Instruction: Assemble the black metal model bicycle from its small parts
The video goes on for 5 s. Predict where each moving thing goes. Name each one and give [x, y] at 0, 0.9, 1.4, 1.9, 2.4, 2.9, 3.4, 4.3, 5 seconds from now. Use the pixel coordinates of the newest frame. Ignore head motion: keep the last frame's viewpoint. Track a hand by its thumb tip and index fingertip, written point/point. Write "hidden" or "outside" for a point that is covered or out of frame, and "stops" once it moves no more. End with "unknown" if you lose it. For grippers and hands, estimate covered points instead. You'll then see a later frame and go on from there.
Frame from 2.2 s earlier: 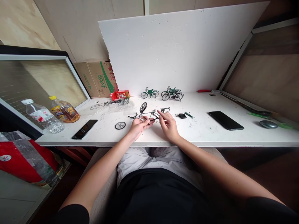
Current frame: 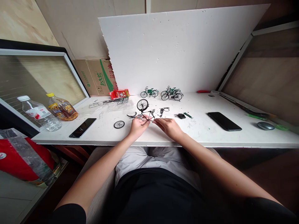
partly assembled black model bicycle: [145, 113] [146, 113] [145, 113] [145, 112] [145, 112] [145, 111] [152, 113] stops
small thin screwdriver: [154, 121] [154, 121] [154, 119] [154, 120] [155, 118] [161, 114] [167, 109] [170, 109] [171, 109]
right hand: [155, 123]/[155, 124] [154, 123]/[157, 128] [155, 121]/[155, 120] [156, 122]/[154, 123] [155, 117]/[154, 124] [156, 116]/[160, 120] [156, 117]/[166, 118] [160, 114]/[169, 117] [161, 114]/[171, 117]

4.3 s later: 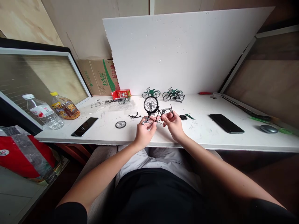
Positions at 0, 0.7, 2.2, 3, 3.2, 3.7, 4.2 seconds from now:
partly assembled black model bicycle: [153, 113] [152, 114] [146, 112] [147, 114] stops
small thin screwdriver: [172, 110] [173, 110] [159, 116] [160, 118] stops
right hand: [162, 115]/[171, 118] [163, 114]/[173, 118] [162, 118]/[160, 118] [165, 118]/[160, 120] stops

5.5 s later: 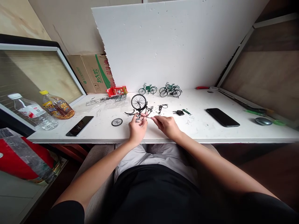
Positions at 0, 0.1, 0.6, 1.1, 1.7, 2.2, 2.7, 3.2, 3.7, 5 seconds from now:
partly assembled black model bicycle: [140, 110] [141, 110] [140, 108] [141, 109] [142, 108] [143, 109] [145, 110] [144, 105] [145, 108] [141, 107]
small thin screwdriver: [151, 118] [152, 118] [151, 117] [151, 117] [152, 116] [152, 116] [152, 118] [150, 117] [151, 117] [164, 107]
left hand: [147, 118]/[145, 115] [147, 119]/[145, 116] [145, 115]/[144, 113] [146, 118]/[144, 114] [147, 117]/[144, 110] [148, 117]/[146, 110] [146, 117]/[145, 115] [144, 115]/[146, 108] [146, 116]/[146, 110] [149, 111]/[144, 111]
right hand: [153, 119]/[156, 124] [153, 118]/[158, 126] [153, 120]/[153, 120] [152, 118]/[153, 125] [154, 119]/[154, 121] [154, 116]/[154, 124] [153, 115]/[155, 122] [151, 119]/[152, 123] [152, 118]/[154, 126] [152, 115]/[165, 117]

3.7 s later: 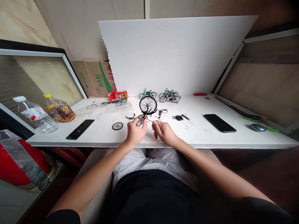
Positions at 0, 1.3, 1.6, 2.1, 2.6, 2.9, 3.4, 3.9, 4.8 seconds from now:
partly assembled black model bicycle: [146, 113] [142, 112] [146, 111] [148, 114] [148, 115] [147, 113] [145, 114] [143, 117] [145, 118]
small thin screwdriver: [151, 121] [164, 112] [166, 112] [170, 112] [168, 111] [168, 109] [168, 110] [165, 114] [165, 119]
left hand: [147, 121]/[147, 115] [149, 116]/[145, 116] [152, 118]/[148, 118] [154, 120]/[149, 118] [155, 121]/[150, 117] [153, 120]/[148, 114] [155, 123]/[152, 120] [155, 127]/[152, 124] [152, 122]/[153, 121]
right hand: [153, 123]/[154, 131] [153, 120]/[164, 122] [157, 118]/[169, 121] [159, 117]/[170, 121] [159, 117]/[168, 119] [158, 116]/[167, 118] [155, 120]/[167, 121] [153, 123]/[165, 124] [155, 123]/[163, 125]

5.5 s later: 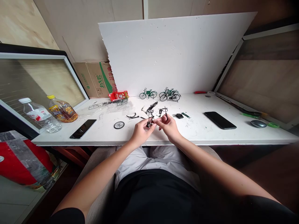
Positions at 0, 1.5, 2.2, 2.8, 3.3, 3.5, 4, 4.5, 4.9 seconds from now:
partly assembled black model bicycle: [150, 115] [151, 116] [147, 114] [144, 114] stops
small thin screwdriver: [166, 113] [163, 116] [161, 116] [154, 118] stops
left hand: [156, 125]/[156, 119] [154, 124]/[152, 121] [151, 120]/[149, 120] stops
right hand: [154, 120]/[166, 121] [153, 121]/[163, 122] [160, 116]/[156, 117] [156, 120]/[155, 120] stops

